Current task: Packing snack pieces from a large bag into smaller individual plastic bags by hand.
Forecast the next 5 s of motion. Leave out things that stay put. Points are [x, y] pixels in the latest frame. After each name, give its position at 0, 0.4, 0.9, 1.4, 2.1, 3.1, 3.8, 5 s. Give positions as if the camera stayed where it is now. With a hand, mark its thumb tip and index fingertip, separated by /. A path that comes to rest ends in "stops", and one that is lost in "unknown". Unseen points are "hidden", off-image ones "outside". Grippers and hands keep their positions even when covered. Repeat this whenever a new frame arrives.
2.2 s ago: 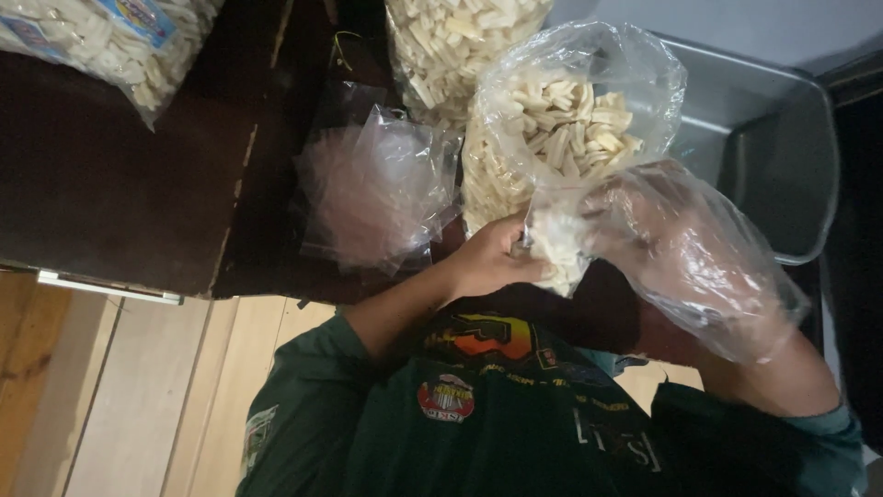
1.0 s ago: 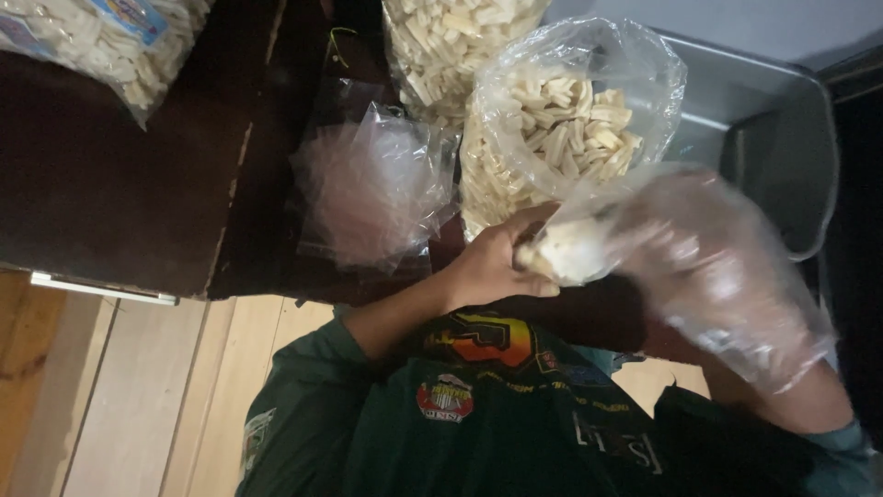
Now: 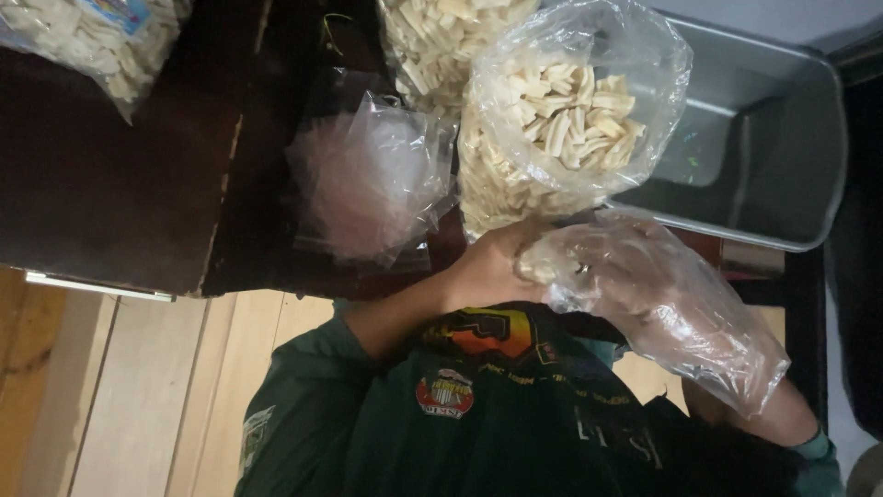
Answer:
handful of pale snack sticks: hidden hidden hidden [605, 148] [587, 249] [584, 229] hidden hidden
left hand: [555, 296]/[564, 240] [559, 291]/[566, 241] [548, 294]/[552, 230] [548, 276]/[553, 214] [549, 278]/[559, 212] [550, 280]/[541, 215] [548, 282]/[560, 233] [544, 258]/[555, 203]
right hand: [584, 279]/[566, 260] [566, 314]/[539, 267] [629, 162]/[576, 112] [642, 146]/[622, 126] [597, 248]/[582, 213] [611, 242]/[582, 215] [608, 254]/[568, 240] [618, 243]/[591, 228]

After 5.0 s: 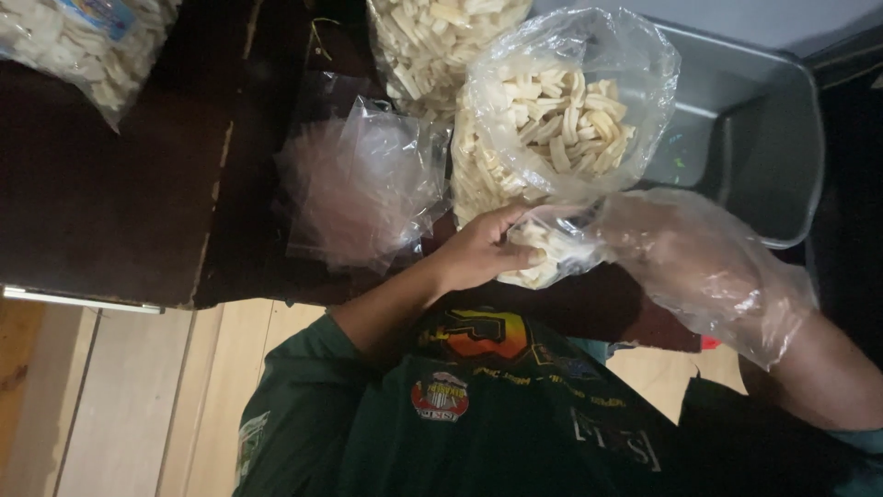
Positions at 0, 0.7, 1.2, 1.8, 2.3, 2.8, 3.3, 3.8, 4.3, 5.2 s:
left hand: [538, 257]/[546, 201] [535, 249]/[548, 218] [539, 248]/[537, 197] [539, 247]/[541, 193] [541, 258]/[555, 224] [544, 256]/[555, 215] [555, 272]/[558, 234] [547, 292]/[547, 221] [547, 292]/[548, 222] [536, 274]/[537, 211]
right hand: [611, 240]/[584, 226] [601, 259]/[592, 251] [593, 251]/[584, 248] [595, 244]/[580, 223] [602, 247]/[571, 252] [779, 304]/[675, 270] [599, 287]/[565, 246] [646, 164]/[622, 146] [567, 107]/[549, 94] [594, 108]/[588, 62]

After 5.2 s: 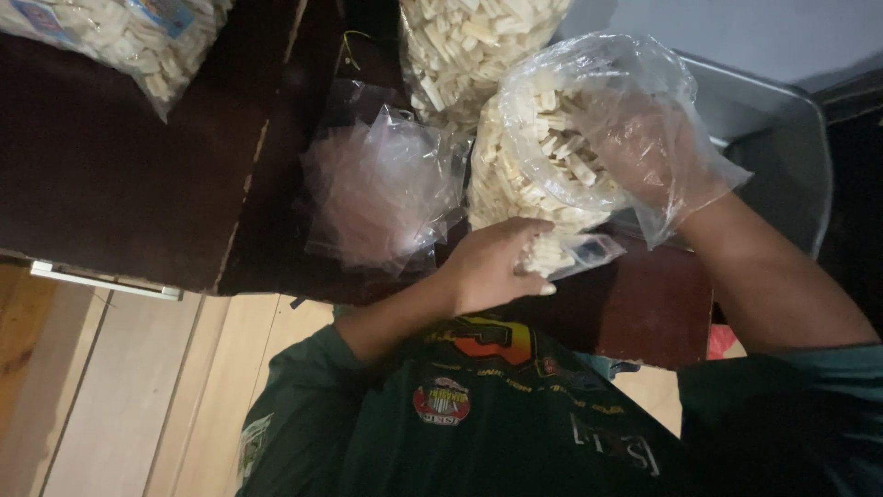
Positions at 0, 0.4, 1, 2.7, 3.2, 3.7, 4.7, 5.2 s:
left hand: [547, 287]/[551, 226] [548, 282]/[548, 232] [554, 288]/[557, 238] [564, 293]/[570, 247] [560, 285]/[568, 233] [556, 296]/[562, 232] [552, 286]/[564, 226] [552, 285]/[566, 225]
right hand: [611, 132]/[608, 89] [653, 150]/[640, 119] [632, 245]/[619, 199] [679, 344]/[688, 292] [649, 297]/[595, 249] [616, 277]/[568, 233] [665, 193]/[645, 203] [668, 173]/[641, 138]

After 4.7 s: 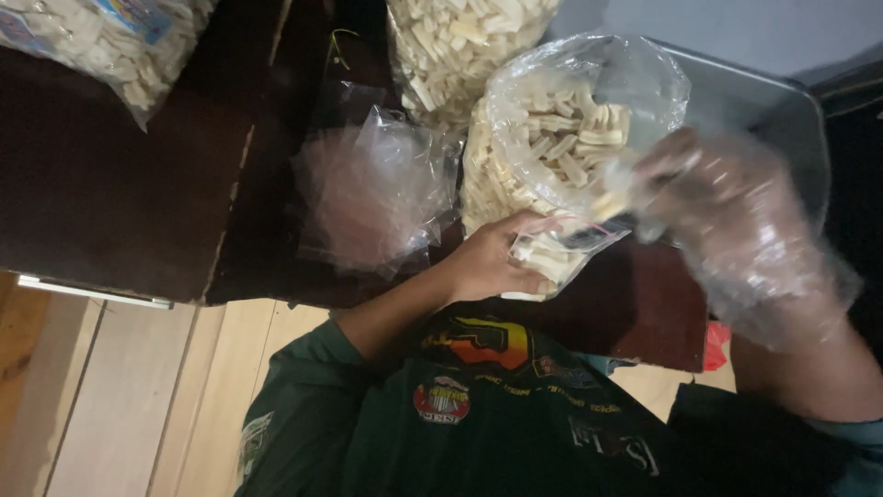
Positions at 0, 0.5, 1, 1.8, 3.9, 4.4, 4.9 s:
left hand: [549, 288]/[560, 226] [548, 287]/[562, 225] [542, 289]/[547, 222] [539, 285]/[548, 227] [553, 297]/[565, 235] [555, 286]/[555, 229] [561, 307]/[566, 234]
right hand: [658, 197]/[638, 206] [663, 173]/[635, 137] [625, 179]/[596, 130] [557, 174]/[552, 144] [668, 247]/[624, 213] [637, 256]/[612, 256] [600, 288]/[582, 266]

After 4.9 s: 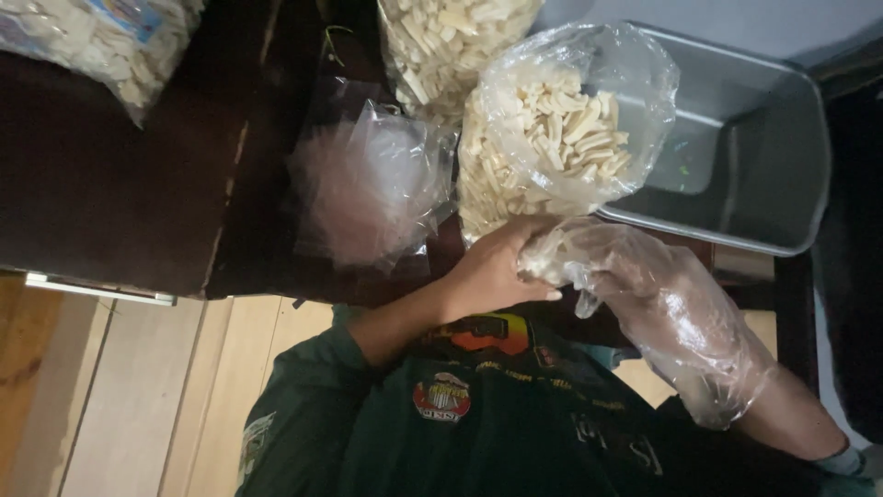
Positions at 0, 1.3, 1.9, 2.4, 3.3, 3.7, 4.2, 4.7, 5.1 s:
left hand: [556, 293]/[560, 221] [534, 281]/[542, 215] [542, 280]/[543, 215] [537, 297]/[543, 228] [530, 282]/[532, 214] [536, 284]/[543, 217] [533, 282]/[539, 216] [538, 285]/[542, 219] [537, 286]/[545, 223]
right hand: [592, 272]/[574, 250] [634, 143]/[623, 132] [598, 259]/[578, 228] [624, 258]/[621, 222] [614, 125]/[599, 94] [605, 252]/[582, 223] [622, 236]/[603, 236] [590, 248]/[573, 217] [599, 239]/[594, 218]

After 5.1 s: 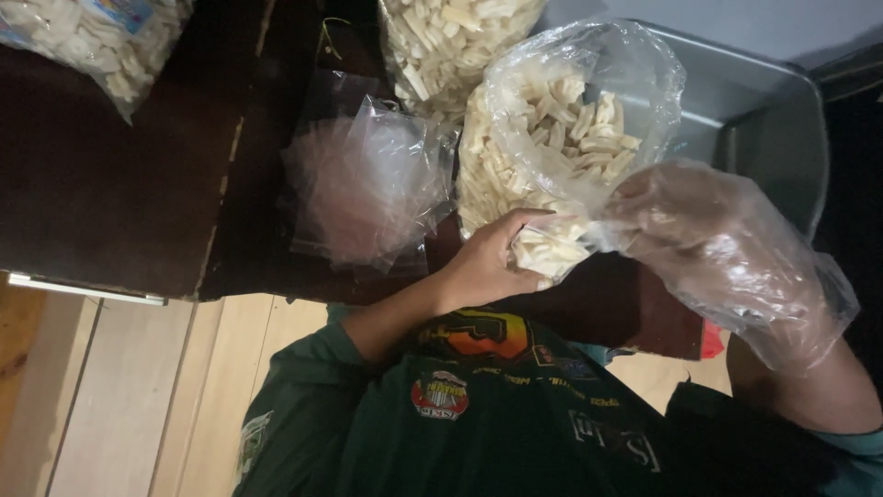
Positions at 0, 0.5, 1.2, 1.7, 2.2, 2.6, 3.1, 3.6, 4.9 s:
small clear zip bag of snack pieces: [553, 246] [552, 249] [542, 269] [543, 266] [543, 252] [551, 244] [551, 243] [548, 274] [534, 282]
left hand: [542, 284]/[551, 220] [542, 289]/[554, 220] [539, 302]/[532, 227] [531, 293]/[532, 237] [533, 280]/[536, 221] [542, 274]/[543, 216] [548, 275]/[554, 209] [549, 303]/[546, 237] [506, 268]/[505, 275]
right hand: [612, 237]/[609, 215] [654, 230]/[621, 205] [571, 260]/[584, 264] [672, 226]/[660, 230] [557, 140]/[549, 141] [616, 233]/[609, 215] [598, 270]/[586, 237] [579, 281]/[592, 264] [565, 285]/[569, 282]

